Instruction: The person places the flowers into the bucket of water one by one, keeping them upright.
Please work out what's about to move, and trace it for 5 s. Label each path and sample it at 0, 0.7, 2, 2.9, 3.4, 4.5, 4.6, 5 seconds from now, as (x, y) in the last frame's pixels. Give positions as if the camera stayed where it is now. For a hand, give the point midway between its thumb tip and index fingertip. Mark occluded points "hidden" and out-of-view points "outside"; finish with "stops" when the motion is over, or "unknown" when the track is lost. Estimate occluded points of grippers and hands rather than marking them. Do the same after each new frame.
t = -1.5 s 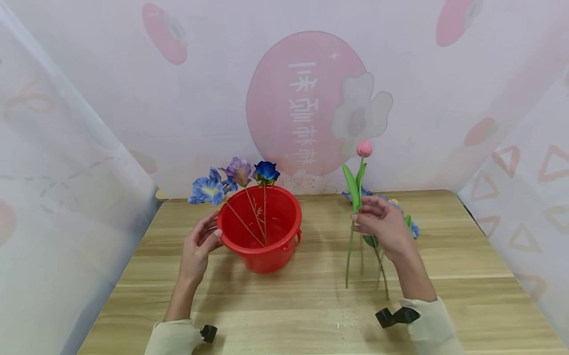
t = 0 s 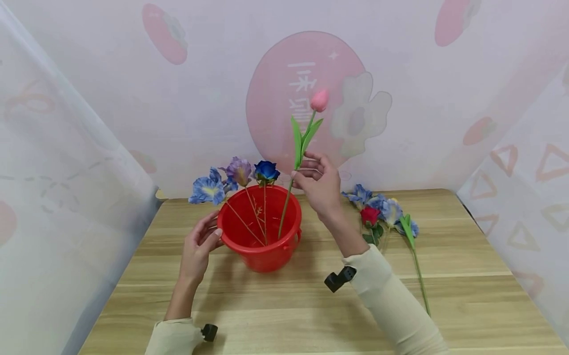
pink tulip with green leaves: (300, 153) (285, 170) (274, 189) stops
right hand: (287, 163) (273, 180) (266, 193) (315, 193) (352, 202) (363, 230) (363, 231) (361, 236)

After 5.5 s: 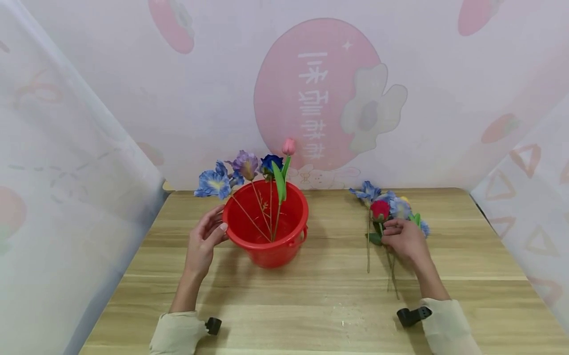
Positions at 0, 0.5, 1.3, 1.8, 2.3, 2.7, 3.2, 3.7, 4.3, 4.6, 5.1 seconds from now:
red rose: (380, 218) (383, 206) (387, 197) (380, 189) (366, 170) (352, 154) (326, 137) (291, 143) (261, 163) (254, 176) (245, 186)
right hand: (370, 232) (372, 221) (377, 214) (368, 204) (353, 188) (337, 173) (311, 156) (280, 160) (256, 180) (250, 193) (244, 203)

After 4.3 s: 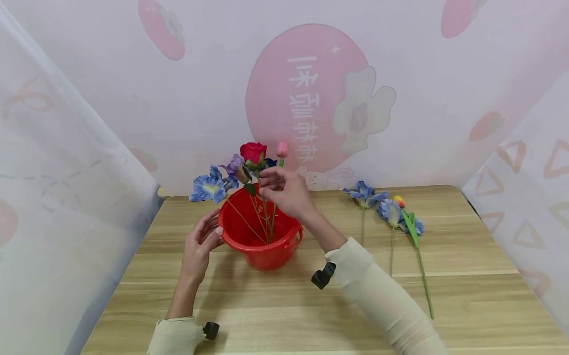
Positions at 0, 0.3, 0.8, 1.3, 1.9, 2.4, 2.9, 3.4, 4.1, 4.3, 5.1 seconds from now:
red rose: (255, 166) (248, 178) (240, 189) (242, 191) (250, 194) stops
blue iris flower: (363, 197) (363, 197) (363, 197) (363, 197) (363, 197) (363, 197) (363, 197) (363, 197) (363, 197) (358, 193) (355, 179)
right hand: (251, 183) (244, 196) (239, 206) (238, 207) (250, 202) (285, 188) (340, 188) (355, 203) (355, 214) (354, 215) (348, 208)

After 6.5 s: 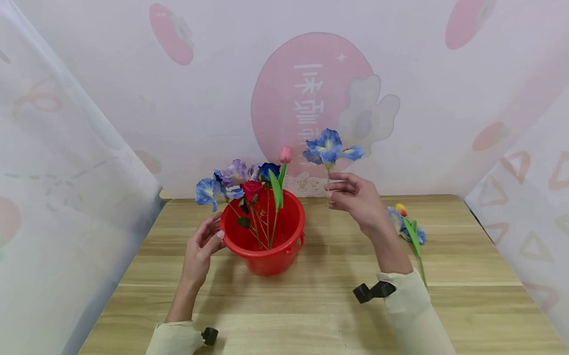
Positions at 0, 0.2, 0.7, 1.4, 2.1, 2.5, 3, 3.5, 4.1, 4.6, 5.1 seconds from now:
blue iris flower: (329, 151) (322, 142) (307, 126) (281, 134) (262, 156) (259, 162) (256, 169) stops
right hand: (317, 185) (310, 177) (292, 165) (270, 168) (257, 185) (255, 189) (256, 196) (255, 195) (258, 195) (277, 194) (326, 197)

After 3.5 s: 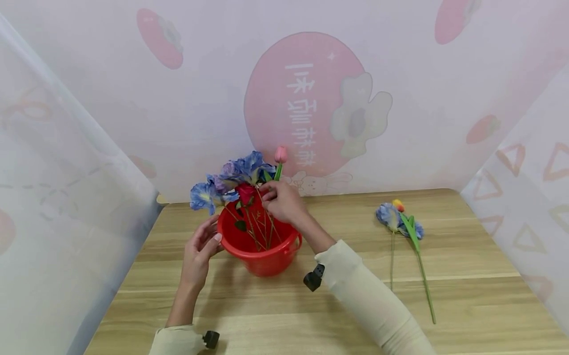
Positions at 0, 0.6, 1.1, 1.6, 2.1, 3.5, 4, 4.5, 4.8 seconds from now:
right hand: (251, 197) (254, 197) (273, 196) (322, 197) (353, 205) (385, 227) (382, 232) (381, 233) (380, 228)

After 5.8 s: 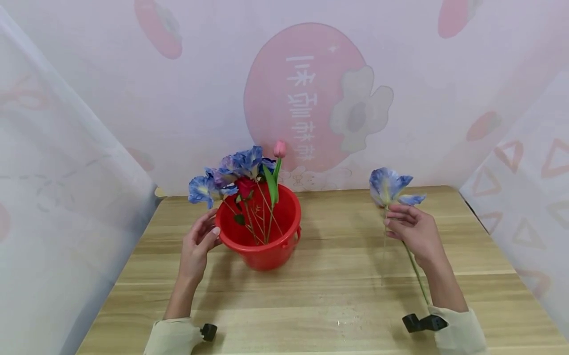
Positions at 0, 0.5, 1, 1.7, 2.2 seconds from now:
blue iris flower: (388, 188) (376, 177) (356, 149) (315, 127) (294, 137)
right hand: (375, 213) (360, 204) (340, 179) (299, 157) (279, 165)

